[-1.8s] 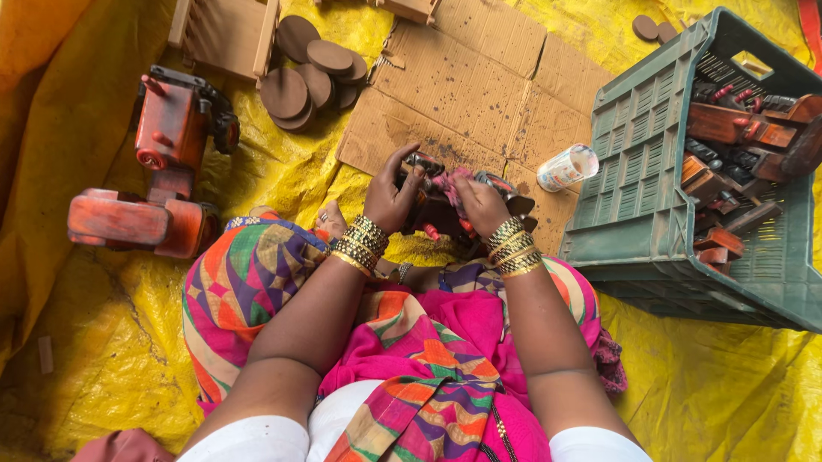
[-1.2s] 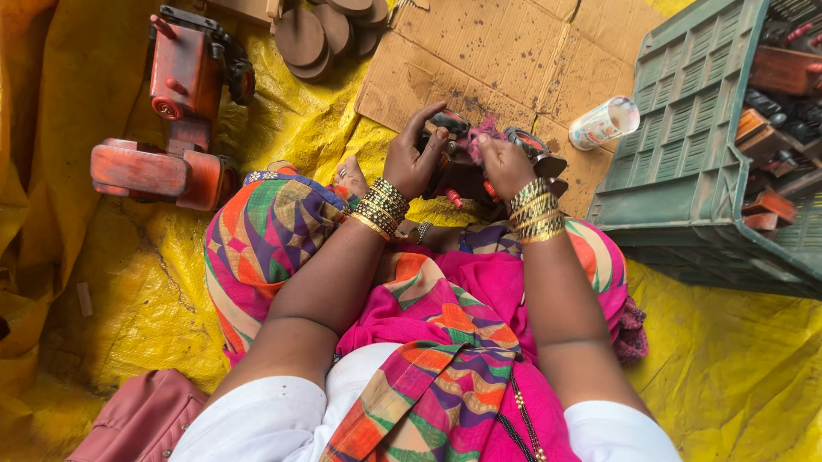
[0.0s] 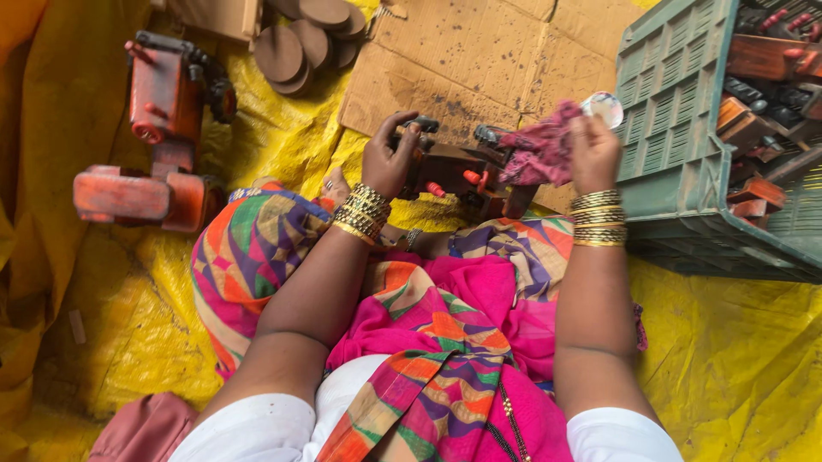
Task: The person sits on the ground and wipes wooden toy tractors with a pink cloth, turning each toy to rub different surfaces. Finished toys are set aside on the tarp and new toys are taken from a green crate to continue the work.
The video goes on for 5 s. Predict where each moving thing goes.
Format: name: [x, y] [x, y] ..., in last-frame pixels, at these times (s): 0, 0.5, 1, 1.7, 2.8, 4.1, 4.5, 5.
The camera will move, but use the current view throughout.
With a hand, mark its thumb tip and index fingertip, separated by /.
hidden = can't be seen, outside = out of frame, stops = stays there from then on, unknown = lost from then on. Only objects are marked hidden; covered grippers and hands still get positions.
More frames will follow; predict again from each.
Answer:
dark wooden toy tractor: [465, 168] [469, 171] [466, 165] [467, 169] [453, 149] stops
pink cloth: [539, 150] [531, 149] [505, 153] [534, 163] [510, 157] [521, 162] [494, 169] [513, 165]
left hand: [416, 129]/[415, 113] [428, 142]/[424, 119] [420, 133]/[423, 115] [411, 137]/[407, 122] [383, 115]/[390, 129] [380, 120]/[390, 133] stops
right hand: [571, 116]/[566, 126] [539, 120]/[537, 144] [505, 156]/[513, 159] [552, 134]/[549, 153] [499, 166]/[518, 166] [505, 162]/[506, 169] [494, 173]/[495, 177] [497, 171]/[499, 176]

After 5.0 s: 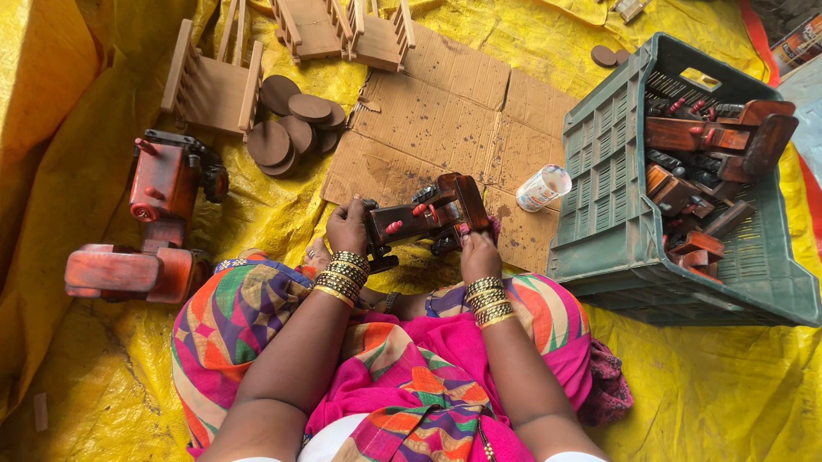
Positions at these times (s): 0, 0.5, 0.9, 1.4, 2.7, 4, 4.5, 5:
pink cloth: [482, 230] [495, 225] [470, 236] [493, 228] [444, 249] [490, 179] [455, 181] [458, 179]
right hand: [467, 235]/[470, 240] [479, 229]/[480, 236] [458, 239]/[461, 238] [485, 229]/[485, 235] [462, 240]/[456, 228] [511, 158]/[522, 158] [447, 185]/[457, 171] [462, 159]/[464, 165]

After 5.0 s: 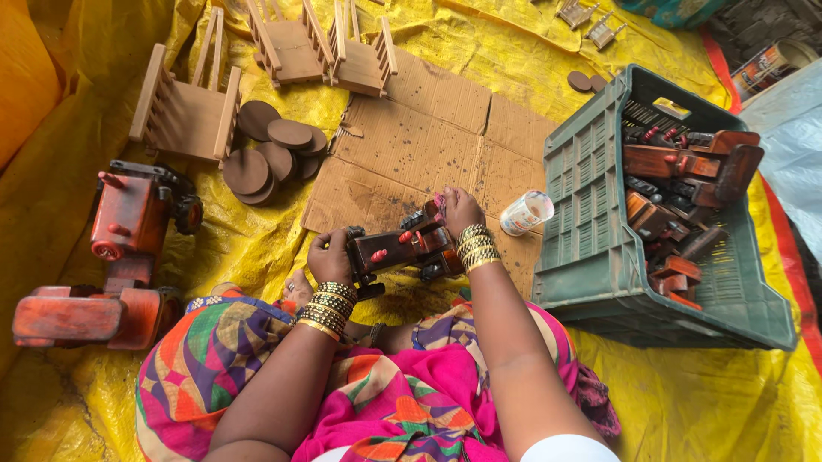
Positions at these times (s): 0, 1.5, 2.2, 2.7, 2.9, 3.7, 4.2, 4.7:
pink cloth: [442, 205] [447, 213] [465, 248] [439, 201] [451, 222] [454, 258] [441, 229] [445, 254]
right hand: [446, 186]/[448, 191] [440, 177]/[445, 194] [459, 264]/[457, 237] [430, 206]/[449, 193] [445, 174]/[452, 188] [451, 244]/[474, 223] [432, 173]/[440, 180] [439, 199]/[449, 184]

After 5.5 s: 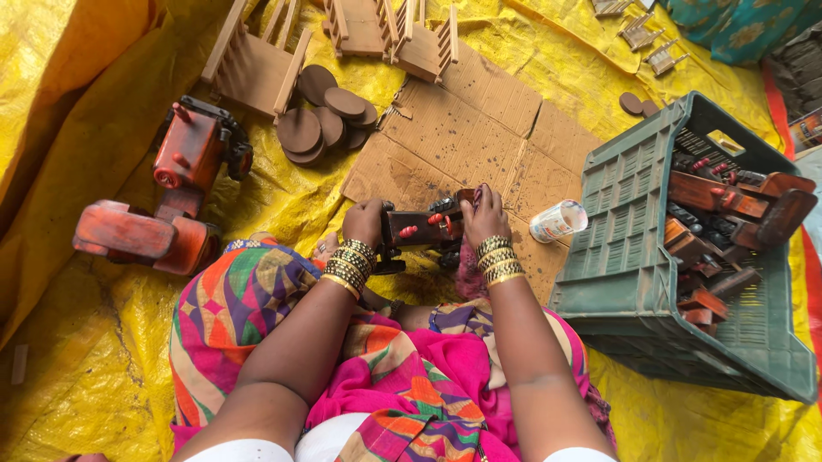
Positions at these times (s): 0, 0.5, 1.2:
pink cloth: [470, 261] [476, 236] [471, 268]
left hand: [378, 200]/[384, 212] [381, 198]/[388, 205] [380, 200]/[373, 195]
right hand: [464, 201]/[485, 184] [489, 163]/[491, 186] [470, 237]/[506, 219]

